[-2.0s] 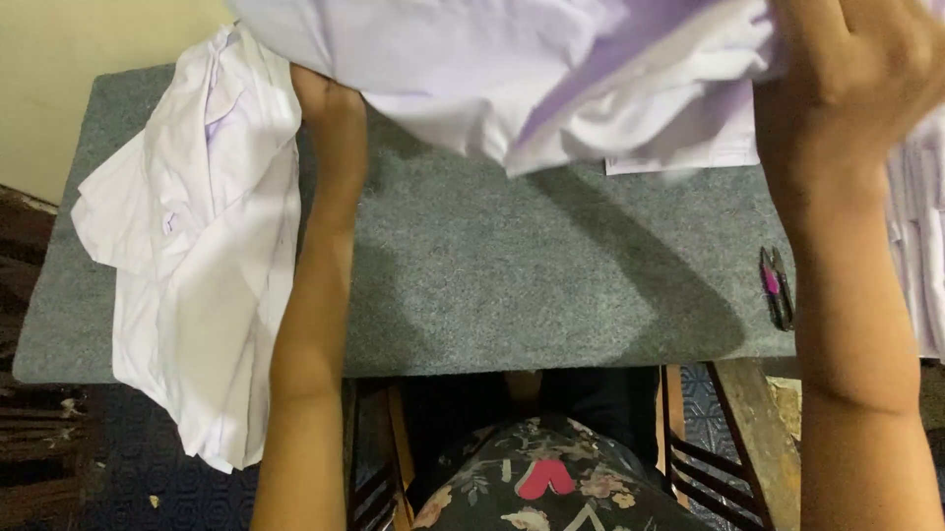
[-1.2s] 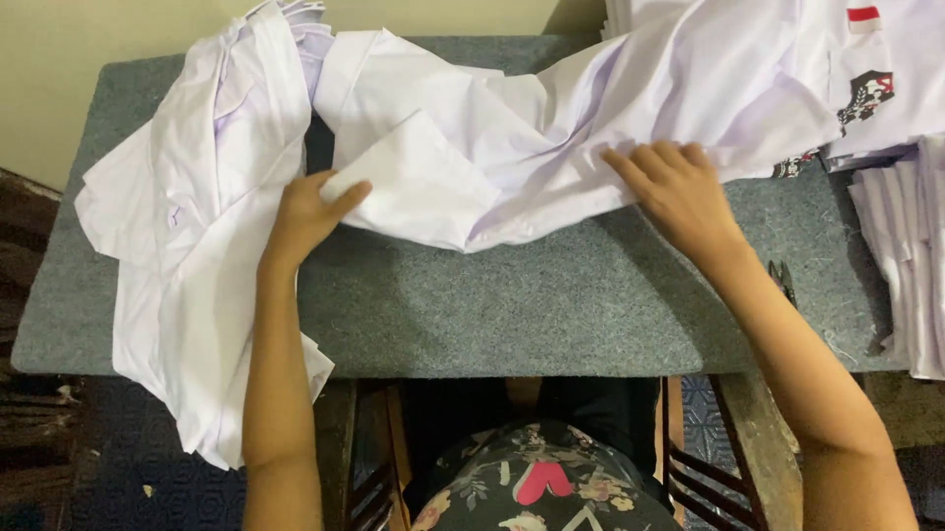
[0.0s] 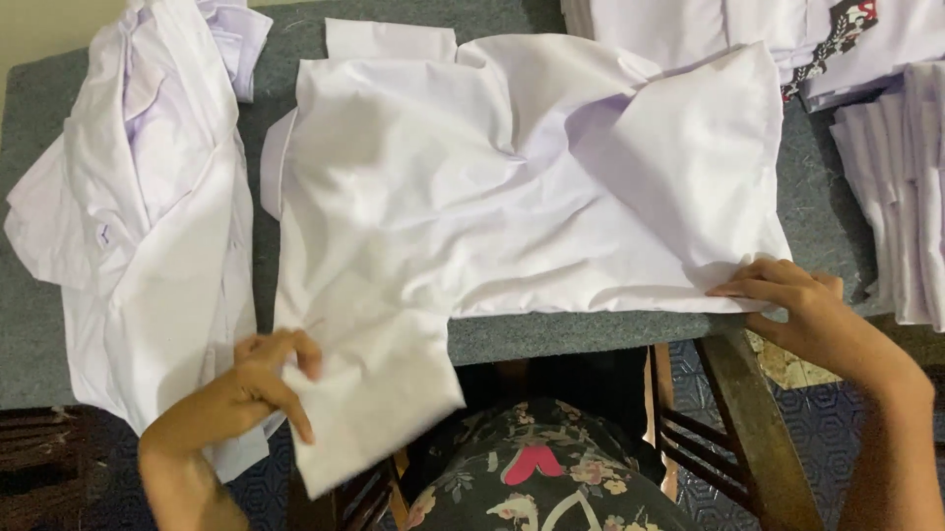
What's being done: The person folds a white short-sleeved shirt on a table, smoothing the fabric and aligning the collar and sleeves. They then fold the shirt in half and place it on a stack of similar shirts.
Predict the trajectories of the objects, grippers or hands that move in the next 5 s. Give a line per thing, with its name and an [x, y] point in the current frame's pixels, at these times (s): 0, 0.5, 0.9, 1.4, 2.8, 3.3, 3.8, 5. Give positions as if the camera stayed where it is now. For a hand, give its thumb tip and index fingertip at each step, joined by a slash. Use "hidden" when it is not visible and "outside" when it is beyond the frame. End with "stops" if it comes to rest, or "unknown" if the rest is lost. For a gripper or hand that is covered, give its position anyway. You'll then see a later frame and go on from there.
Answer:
white short-sleeved shirt: [524, 192] [527, 198] [533, 217] [537, 224] [545, 188] [540, 175] [550, 183] [560, 167]
left hand: [307, 416]/[311, 446] [307, 292]/[267, 273] [321, 343]/[287, 332] [295, 125]/[276, 116] [307, 4]/outside outside outside [457, 19]/outside
right hand: [748, 328]/[715, 295] [785, 272]/[795, 276] [772, 312]/[805, 289] [807, 80]/[763, 99] outside outside outside outside

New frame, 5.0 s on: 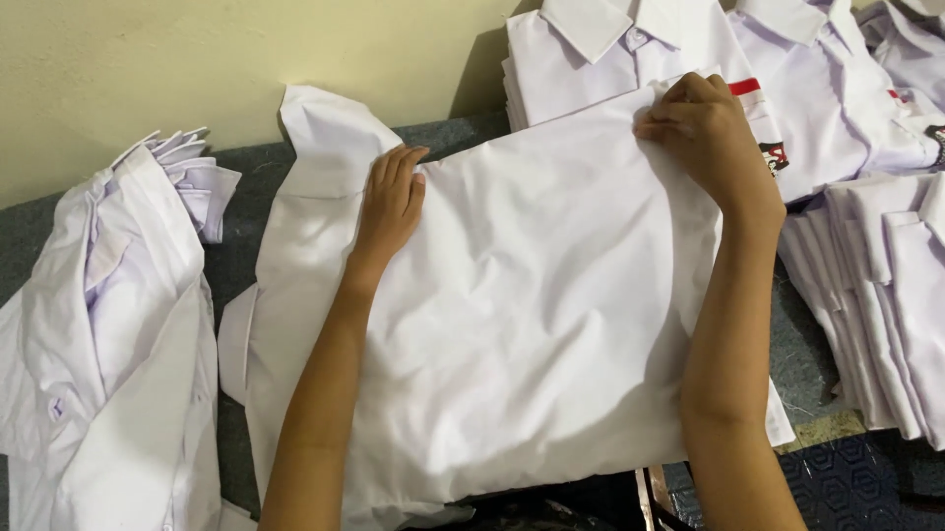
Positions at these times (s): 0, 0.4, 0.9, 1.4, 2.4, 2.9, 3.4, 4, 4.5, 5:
left hand: [417, 176]/[427, 151] [343, 161]/[318, 129] [306, 154]/[303, 157] [277, 143]/[271, 135] [399, 171]/[389, 138] [333, 166]/[311, 156] [400, 181]/[385, 143] [351, 192]/[326, 170] [341, 180]/[294, 159] [438, 233]/[437, 171]
right hand: [655, 122]/[652, 129] [737, 104]/[742, 106] [458, 139]/[455, 151] [376, 117]/[386, 86] [422, 148]/[410, 141] [434, 177]/[422, 169] [440, 187]/[427, 142] [487, 133]/[438, 115] [487, 122]/[443, 110] [466, 385]/[425, 379]

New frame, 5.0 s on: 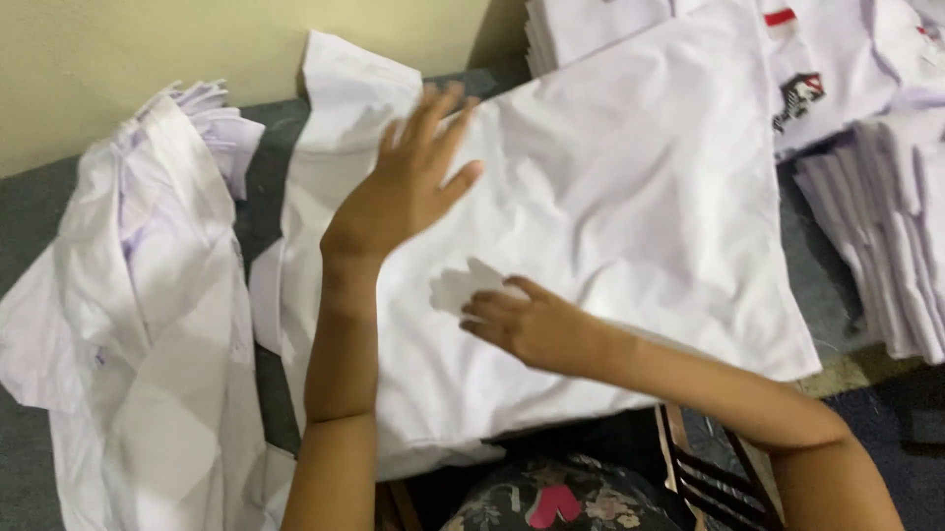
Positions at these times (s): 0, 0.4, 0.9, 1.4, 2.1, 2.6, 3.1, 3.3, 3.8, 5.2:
left hand: [479, 170]/[477, 106] [474, 337]/[533, 304] [342, 410]/[316, 369] stops
right hand: [501, 331]/[462, 325] [496, 429]/[439, 404] [416, 432]/[396, 394] [386, 391]/[394, 390] [538, 460]/[526, 456] [477, 452]/[481, 443] [491, 477]/[500, 463] [496, 466]/[500, 457] [487, 441]/[487, 437] [491, 438]/[493, 435]

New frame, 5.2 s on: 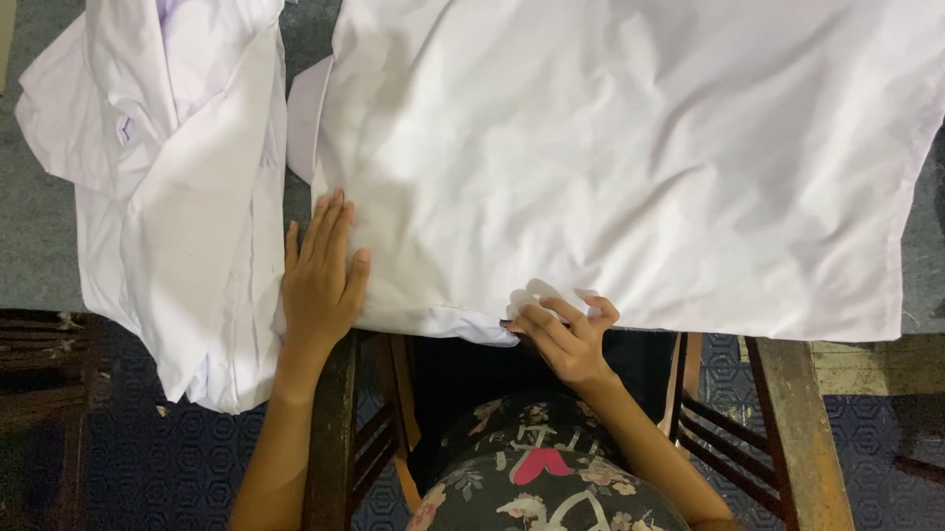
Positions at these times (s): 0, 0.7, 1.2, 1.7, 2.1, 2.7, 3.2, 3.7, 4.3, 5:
white short-sleeved shirt: [613, 140] [613, 140] [626, 143] [621, 149] [569, 136] [619, 151] [619, 151] [607, 159] stops
black and pink thread snips: hidden hidden hidden hidden [847, 249] outside [543, 351] [565, 345] stops
left hand: [365, 250]/[350, 204] [367, 252]/[354, 206] [606, 342]/[630, 312] [760, 317]/[796, 282] [663, 204]/[646, 194] [694, 428]/[711, 443] [521, 347]/[540, 349] [511, 351]/[503, 342] [520, 331]/[514, 328] [525, 337]/[511, 340]
right hand: [515, 321]/[516, 319] [524, 344]/[532, 337] [694, 300]/[699, 304] [888, 324]/[883, 324] [820, 253]/[897, 246] outside [556, 348]/[544, 355] [570, 341]/[558, 345] [561, 356]/[554, 340] [571, 355]/[564, 339]

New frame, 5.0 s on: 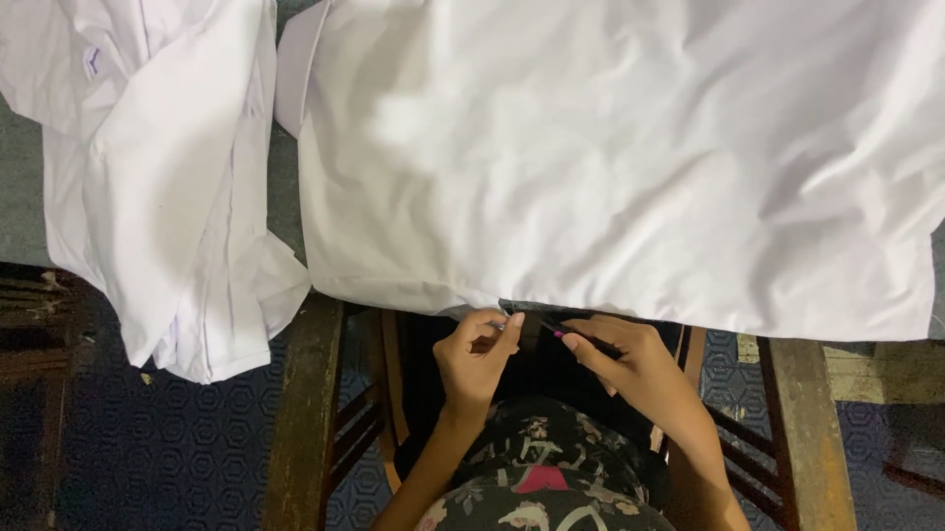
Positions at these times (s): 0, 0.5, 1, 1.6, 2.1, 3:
white short-sleeved shirt: [620, 133] [615, 135] [611, 135] [614, 136] [607, 139] [597, 141]
black and pink thread snips: [567, 335] [546, 328] [544, 328] [554, 335] [556, 324] [546, 323]
left hand: [521, 318]/[506, 321] [507, 328]/[497, 337] [505, 328]/[503, 319] [512, 315]/[518, 313] [513, 316]/[517, 316] [519, 334]/[517, 335]
right hand: [570, 339]/[563, 323] [536, 333]/[539, 318] [534, 333]/[535, 322] [536, 340]/[536, 325] [539, 328]/[548, 312] [538, 334]/[545, 317]

